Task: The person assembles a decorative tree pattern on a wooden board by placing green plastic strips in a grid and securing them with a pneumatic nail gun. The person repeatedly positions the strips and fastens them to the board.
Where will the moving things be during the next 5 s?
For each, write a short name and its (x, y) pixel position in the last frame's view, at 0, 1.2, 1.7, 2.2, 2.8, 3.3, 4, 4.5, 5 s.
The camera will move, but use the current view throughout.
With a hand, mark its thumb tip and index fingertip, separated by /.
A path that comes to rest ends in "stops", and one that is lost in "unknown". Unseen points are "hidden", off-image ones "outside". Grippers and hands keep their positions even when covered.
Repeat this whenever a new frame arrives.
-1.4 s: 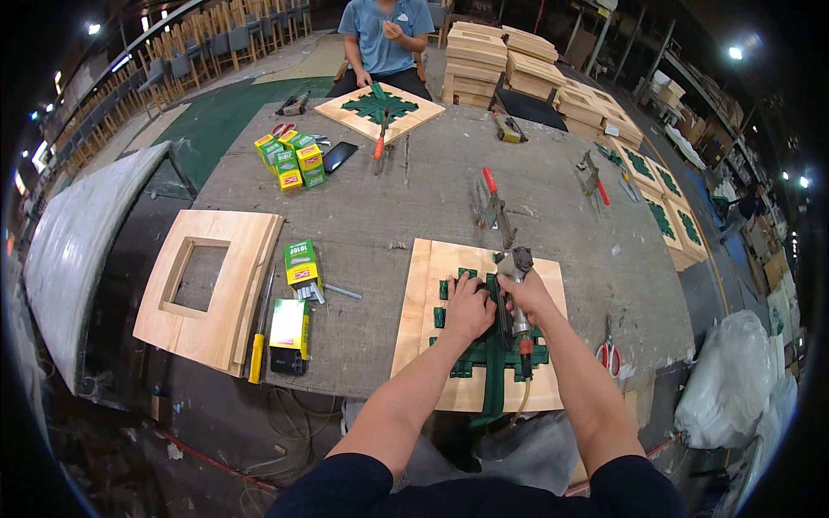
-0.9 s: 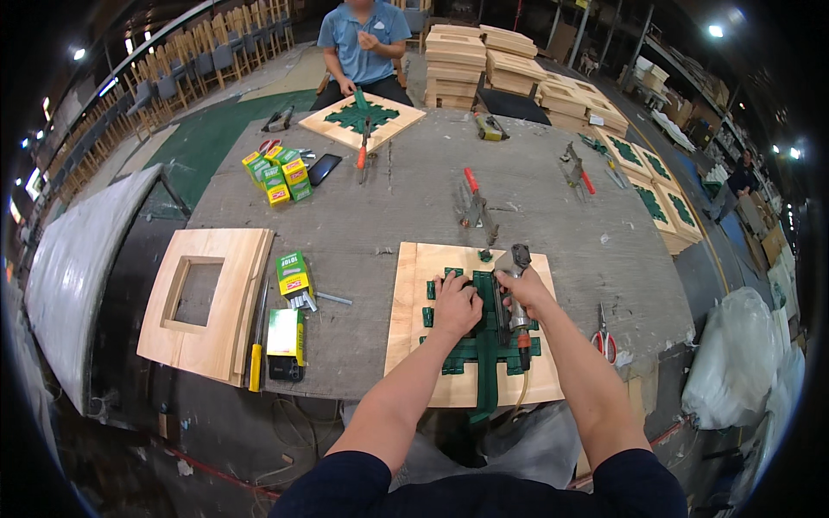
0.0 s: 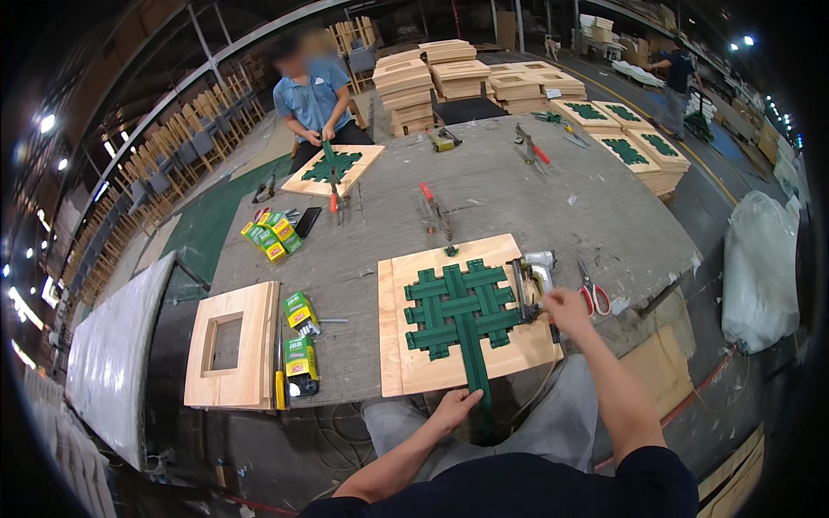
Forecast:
silver pneumatic nail gun: (539, 285) (540, 289) (540, 289) (540, 289) (540, 289) (540, 289) (546, 281) (506, 359) (500, 370)
left hand: (481, 391)/(485, 392) (465, 383)/(483, 345) (465, 386)/(484, 357) (465, 387)/(485, 360) (472, 406)/(466, 400) (483, 384)/(482, 380) (489, 385)/(485, 375) stops
right hand: (539, 301)/(540, 302) (473, 380)/(469, 390) (476, 391)/(472, 402) (479, 395)/(474, 408) (473, 391)/(472, 400) (484, 395)/(483, 399) (542, 282)/(546, 275) (492, 353)/(498, 353) (484, 367)/(492, 367)

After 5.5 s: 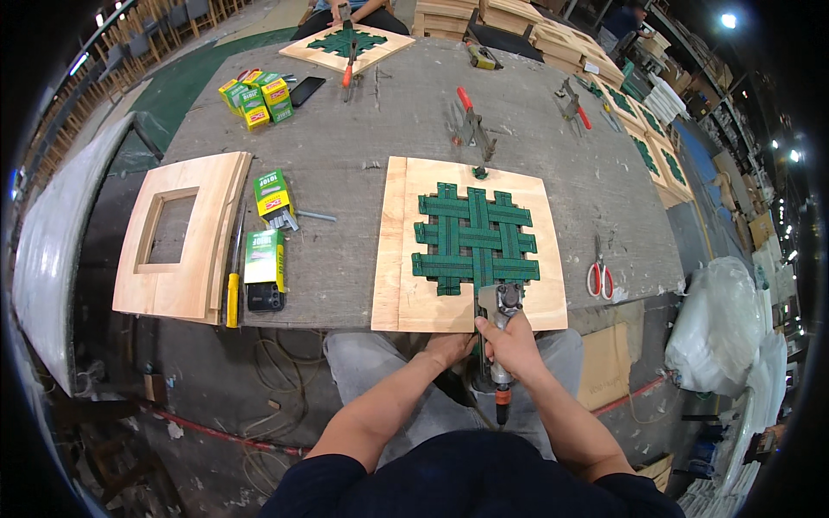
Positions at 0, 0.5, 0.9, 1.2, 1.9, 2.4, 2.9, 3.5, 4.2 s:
silver pneumatic nail gun: (499, 330) (537, 341) (522, 325) (514, 324) (500, 322) (569, 283) (561, 264) stops
red-handled scissors: (598, 272) (598, 272) (598, 272) (598, 272) (598, 272) (598, 272) (598, 272) (607, 266) (531, 304)
long green webbing strap: (477, 330) (481, 336) (458, 315) (459, 315) (459, 316) (454, 319) (471, 319) (460, 317) (461, 319)
left hand: (477, 334)/(475, 321) (486, 340)/(481, 347) (481, 250)/(485, 267) (481, 252)/(487, 265) (478, 249)/(484, 265) (470, 253)/(470, 271) (478, 300)/(468, 292) (470, 286)/(473, 290) (471, 258)/(475, 270)
right hand: (479, 320)/(482, 324) (521, 324)/(524, 320) (503, 311)/(506, 309) (495, 310)/(497, 309) (479, 313)/(484, 300) (560, 254)/(555, 263) (561, 252)/(566, 255) (599, 278)/(604, 257) (518, 316)/(523, 289)

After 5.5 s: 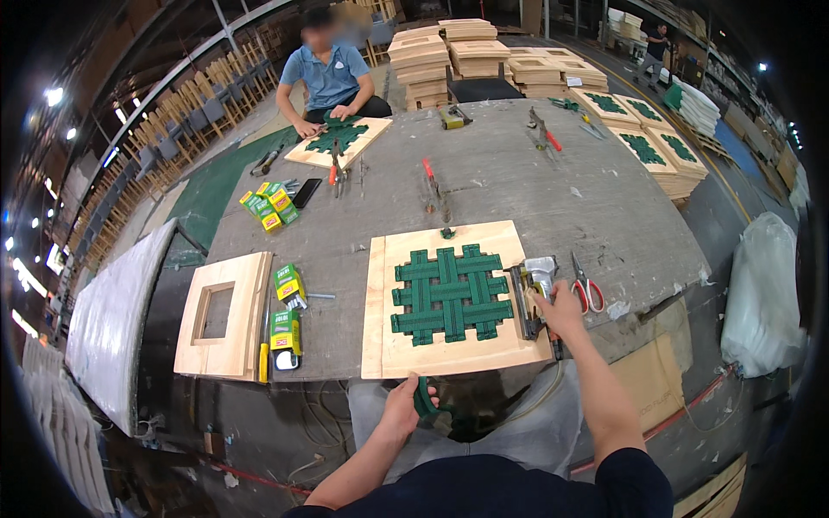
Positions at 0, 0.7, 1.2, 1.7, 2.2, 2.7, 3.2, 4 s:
silver pneumatic nail gun: (538, 293) (573, 274) (568, 281) stops
wooden board with green woven grid: (449, 297) (446, 296) (442, 297) (433, 296) stops
long green webbing strap: (426, 401) (406, 388) (402, 388) (417, 391) (439, 352) (379, 244) (300, 304) (420, 380)
left hand: (414, 373)/(426, 381) (390, 358)/(399, 365) (392, 360)/(396, 360) (415, 379)/(419, 369) (427, 322)/(430, 303) (244, 110)/(261, 89) (165, 186)/(189, 153) (409, 400)/(430, 387)
right hand: (542, 297)/(555, 291) (576, 271)/(589, 252) (535, 338)/(545, 341) (505, 371)/(516, 370) (469, 394)/(466, 398) (447, 323)/(444, 319) (452, 369)/(451, 349) (426, 371)/(419, 371)

